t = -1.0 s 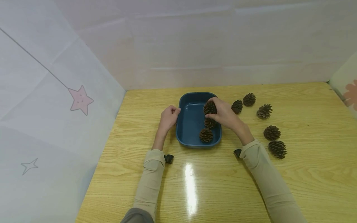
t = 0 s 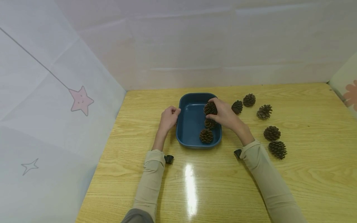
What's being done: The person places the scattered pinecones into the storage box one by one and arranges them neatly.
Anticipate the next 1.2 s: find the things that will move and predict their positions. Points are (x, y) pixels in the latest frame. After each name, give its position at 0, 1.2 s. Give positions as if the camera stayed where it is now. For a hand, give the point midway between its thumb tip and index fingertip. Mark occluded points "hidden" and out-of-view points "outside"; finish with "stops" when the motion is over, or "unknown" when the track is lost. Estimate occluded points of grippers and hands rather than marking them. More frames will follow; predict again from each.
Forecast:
right hand: (203, 109) (224, 100)

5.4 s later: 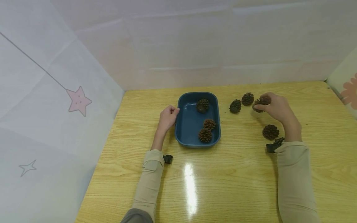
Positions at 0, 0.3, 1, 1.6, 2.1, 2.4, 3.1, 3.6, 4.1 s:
brown pinecone with open scales: (260, 105) (259, 104) (255, 103) (250, 103) (244, 103) (240, 104) (232, 105) (227, 105) (223, 105)
right hand: (253, 101) (251, 101) (246, 100) (242, 102) (235, 103) (231, 102) (223, 104) (219, 105) (215, 105)

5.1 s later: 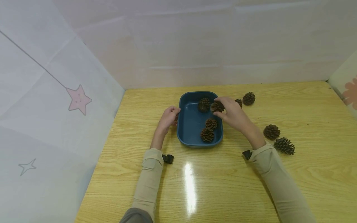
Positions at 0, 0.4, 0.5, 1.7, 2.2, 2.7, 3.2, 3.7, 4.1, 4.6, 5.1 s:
brown pinecone with open scales: (217, 107) (215, 108) (214, 108) (211, 115) stops
dark brown pinecone: (239, 103) (239, 103) (239, 103) (239, 103) (237, 105) (237, 107) (237, 110) (237, 111) (237, 111) (237, 110) (239, 104)
right hand: (209, 107) (207, 108) (207, 108) (221, 102) (230, 102) (229, 107) (230, 109) (230, 112) (230, 112) (231, 111) (233, 104)

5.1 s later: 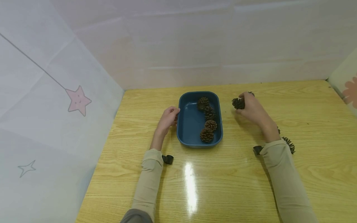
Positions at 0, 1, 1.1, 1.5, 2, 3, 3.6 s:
dark brown pinecone: (238, 103) (239, 99) (239, 98) (238, 97) (236, 97) hidden (226, 101)
right hand: (233, 104) (230, 100) (231, 99) (230, 96) (228, 97) unknown

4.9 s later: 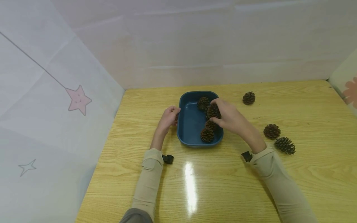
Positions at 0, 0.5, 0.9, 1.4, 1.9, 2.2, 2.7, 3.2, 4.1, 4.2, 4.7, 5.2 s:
dark brown pinecone: (214, 111) (211, 115) (208, 118) (204, 121) (201, 125) (200, 127) (196, 130) (196, 132) (198, 136) (198, 136) (197, 139) (197, 139)
right hand: (206, 111) (202, 115) (199, 119) (195, 122) (192, 126) (191, 129) (188, 132) (187, 134) (190, 138) (192, 136) (217, 103) (237, 96)

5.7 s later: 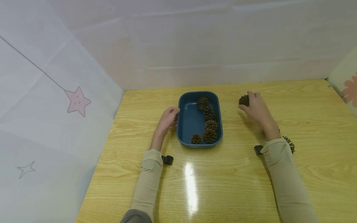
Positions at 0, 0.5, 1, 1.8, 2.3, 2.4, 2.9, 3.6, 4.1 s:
round brown pinecone: (244, 101) (242, 111) (242, 110) (242, 108) (243, 106) (243, 105) (242, 103) (239, 101) (235, 101)
right hand: (239, 99) (235, 108) (234, 110) (234, 108) (235, 102) (234, 101) (233, 100) (230, 99) (227, 100)

